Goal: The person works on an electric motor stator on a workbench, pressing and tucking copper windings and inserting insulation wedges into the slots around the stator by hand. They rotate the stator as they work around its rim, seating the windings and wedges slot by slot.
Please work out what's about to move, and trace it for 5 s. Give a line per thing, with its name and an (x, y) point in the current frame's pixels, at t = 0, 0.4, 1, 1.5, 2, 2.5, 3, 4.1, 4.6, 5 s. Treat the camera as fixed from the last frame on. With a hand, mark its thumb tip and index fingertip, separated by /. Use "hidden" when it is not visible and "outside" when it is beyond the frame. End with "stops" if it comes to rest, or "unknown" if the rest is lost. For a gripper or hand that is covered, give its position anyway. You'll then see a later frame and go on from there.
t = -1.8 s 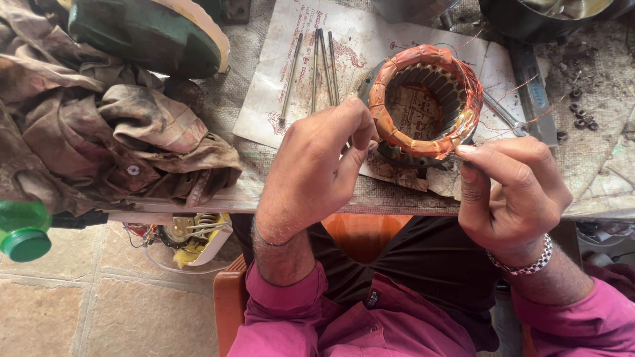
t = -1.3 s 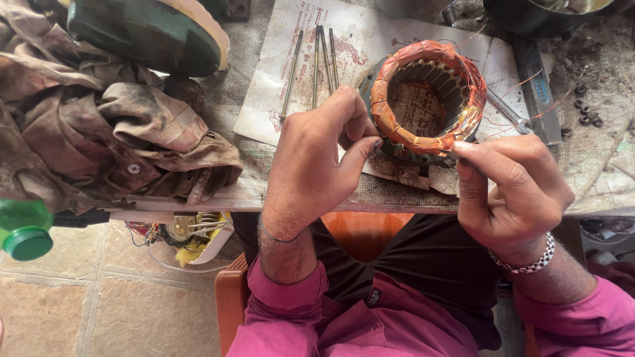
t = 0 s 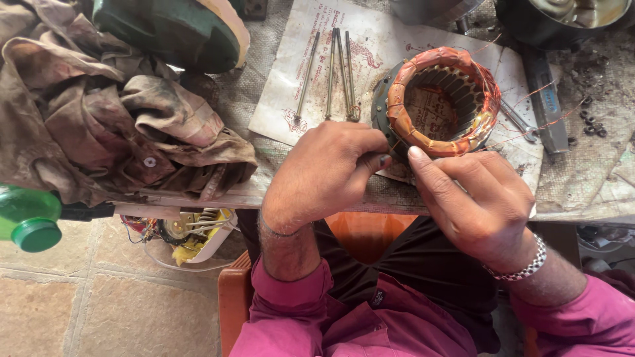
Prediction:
flat metal blade: hidden hidden hidden hidden hidden hidden (437, 175) (412, 159) (468, 153) (465, 148)
left hand: (384, 161)/(385, 155) (391, 164)/(392, 155) (385, 165)/(392, 160) (390, 166)/(391, 161) (385, 189)/(384, 177) (383, 142)/(380, 128) (395, 155)/(398, 141) (392, 144)/(399, 122) (403, 136)/(406, 120) (389, 146)/(406, 127)
right hand: (425, 172)/(413, 149) (438, 187)/(420, 156) (430, 196)/(414, 159) (432, 196)/(415, 156) (428, 193)/(414, 155) (459, 191)/(446, 160) (444, 191)/(435, 158) (431, 190)/(427, 161) (454, 179)/(464, 168) (451, 172)/(461, 170)

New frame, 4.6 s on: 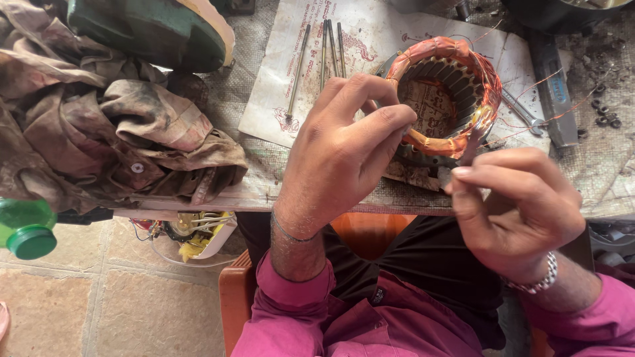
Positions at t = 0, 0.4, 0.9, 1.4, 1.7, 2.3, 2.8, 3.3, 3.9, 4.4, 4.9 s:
flat metal blade: (470, 149) (468, 143) (464, 141) (459, 139) (460, 139) (459, 138) (472, 158) (468, 132) (463, 86) (454, 97) (539, 41)
left hand: (402, 133)/(404, 116) (387, 143)/(404, 123) (392, 135)/(408, 121) (384, 161)/(407, 121) (386, 145)/(414, 113) (348, 126)/(344, 89) (345, 112)/(360, 88) (364, 125)/(361, 87) (367, 116)/(369, 49) (352, 124)/(342, 42) (381, 145)/(386, 131)
right hand: (456, 175)/(466, 164) (454, 168)/(463, 166) (450, 170)/(460, 162) (448, 168)/(457, 163) (448, 168)/(456, 162) (449, 169)/(459, 162) (450, 179)/(440, 167) (392, 187)/(425, 137) (406, 168)/(431, 97) (421, 181)/(424, 120) (477, 147)/(491, 67)

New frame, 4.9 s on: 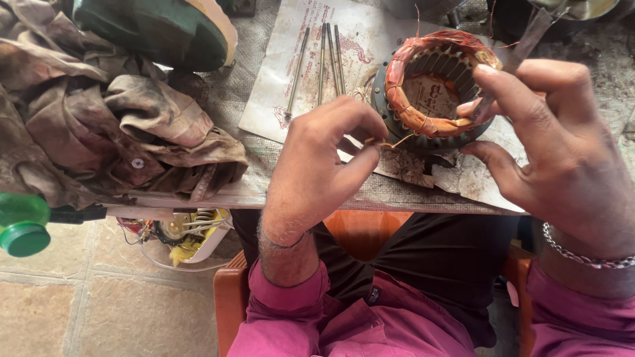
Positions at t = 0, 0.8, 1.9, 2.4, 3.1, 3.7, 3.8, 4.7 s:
copper-wound motor stator: (437, 91) (438, 75) (423, 75) stops
flat metal blade: (524, 47) (552, 23) (497, 93) (473, 106) hidden hidden hidden hidden
left hand: (376, 145)/(381, 131) (387, 134)/(374, 130) (416, 134)/(412, 127) (376, 132)/(372, 126) (381, 140)/(377, 137) (377, 143)/(375, 142) (372, 144)/(376, 142) (370, 144)/(378, 142)
right hand: (467, 148)/(480, 70) (477, 122)/(521, 38) (493, 105)/(504, 101) (459, 122)/(471, 118) (422, 146)/(403, 128) (420, 149)/(405, 130) (419, 150)/(406, 129) (414, 153)/(401, 130)

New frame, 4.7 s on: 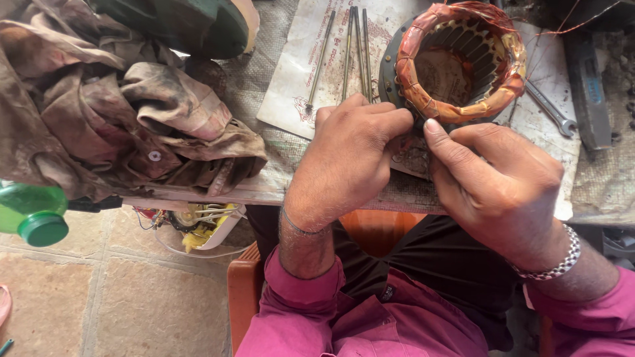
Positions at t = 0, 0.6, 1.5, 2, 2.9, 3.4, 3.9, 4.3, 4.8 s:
copper-wound motor stator: (454, 67) (454, 67) (454, 67) (443, 62) (445, 64) (444, 63) (440, 63) stops
flat metal blade: hidden hidden (545, 124) (496, 127) (452, 133) (449, 132) (468, 150) stops
left hand: (392, 139)/(401, 138) (394, 146)/(384, 146) (405, 135)/(436, 64) (436, 137)/(426, 97) (418, 118)/(429, 99) (428, 126)/(431, 96) (422, 129)/(426, 102) (423, 129)/(430, 103) (421, 126)/(432, 97)
right hand: (440, 151)/(429, 126) (439, 153)/(430, 139) (517, 138)/(542, 133) (488, 137)/(504, 131) (457, 147)/(462, 127) (457, 146)/(461, 128) (469, 149)/(475, 133) (465, 149)/(474, 133) (464, 149)/(473, 133)

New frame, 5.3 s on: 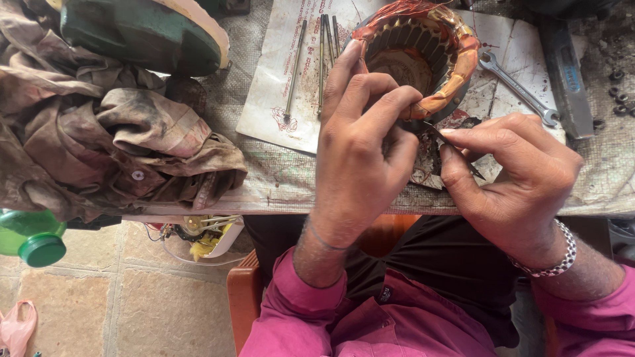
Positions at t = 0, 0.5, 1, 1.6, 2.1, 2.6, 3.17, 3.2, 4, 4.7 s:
flat metal blade: (451, 147) (449, 147) (447, 144) (425, 130) (425, 129) (423, 125) (437, 125) (437, 124) (423, 132) (435, 132)
left hand: (398, 125)/(414, 93) (410, 123)/(415, 91) (402, 113)/(409, 96) (396, 118)/(409, 96) (399, 117)/(411, 95) (405, 116)/(411, 95) (398, 95)/(400, 83) (398, 95)/(400, 82) (388, 136)/(378, 120) (390, 125)/(387, 111)
right hand: (449, 147)/(452, 130) (447, 147)/(451, 130) (449, 147)/(454, 131) (435, 146)/(437, 125) (437, 142)/(439, 121) (436, 144)/(441, 120) (442, 137)/(453, 118) (442, 137)/(453, 118) (432, 147)/(441, 128) (440, 143)/(443, 120)

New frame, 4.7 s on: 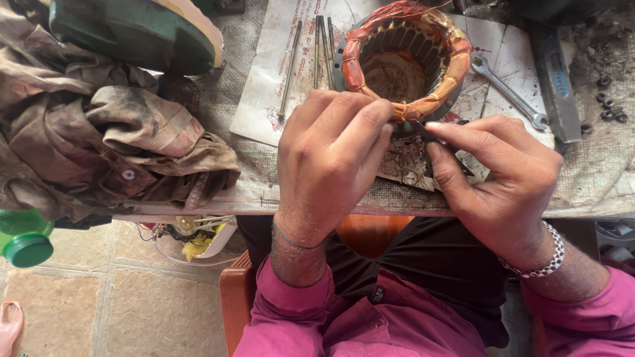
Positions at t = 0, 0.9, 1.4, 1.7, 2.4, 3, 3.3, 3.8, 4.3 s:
flat metal blade: (429, 134) (420, 127) (427, 125) (423, 126) (426, 103) (423, 123) (424, 127) (420, 128) (417, 139)
left hand: (385, 127)/(382, 113) (389, 144)/(386, 126) (390, 148)/(381, 122) (389, 147)/(380, 121) (385, 137)/(381, 131) (358, 128)/(356, 118) (363, 126)/(360, 107) (363, 125)/(359, 110) (360, 126)/(365, 107)
right hand: (434, 145)/(437, 123) (435, 141)/(438, 124) (448, 140)/(441, 133) (449, 136)/(441, 127) (441, 135)/(441, 118) (436, 142)/(434, 133) (432, 145)/(441, 135) (430, 144)/(442, 132) (423, 150)/(427, 125)

